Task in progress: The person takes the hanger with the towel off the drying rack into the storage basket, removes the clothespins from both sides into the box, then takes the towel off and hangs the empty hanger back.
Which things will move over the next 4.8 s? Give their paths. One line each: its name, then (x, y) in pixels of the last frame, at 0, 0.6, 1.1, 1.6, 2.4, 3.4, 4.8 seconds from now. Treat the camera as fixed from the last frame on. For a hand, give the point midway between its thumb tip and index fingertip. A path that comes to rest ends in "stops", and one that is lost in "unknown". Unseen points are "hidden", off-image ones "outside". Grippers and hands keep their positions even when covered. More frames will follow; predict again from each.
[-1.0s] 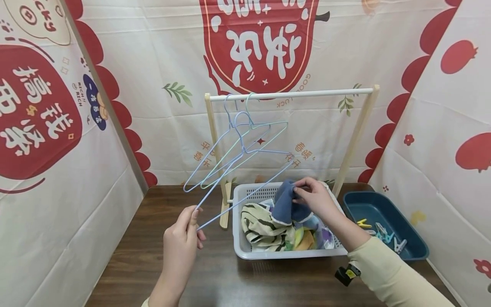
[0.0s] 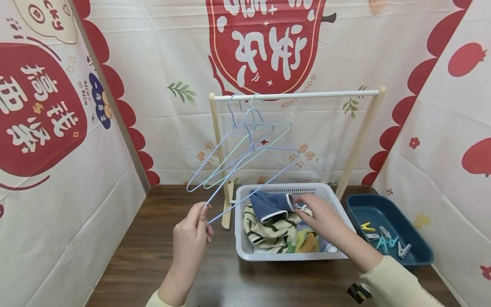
blue wire hanger: (253, 169) (265, 156) (274, 147) (277, 140) (276, 149) (272, 147) (275, 145)
left hand: (217, 208) (233, 196) (243, 179) (248, 170) stops
right hand: (302, 208) (316, 210) (318, 205) (313, 201) (311, 200) (312, 196) (320, 200)

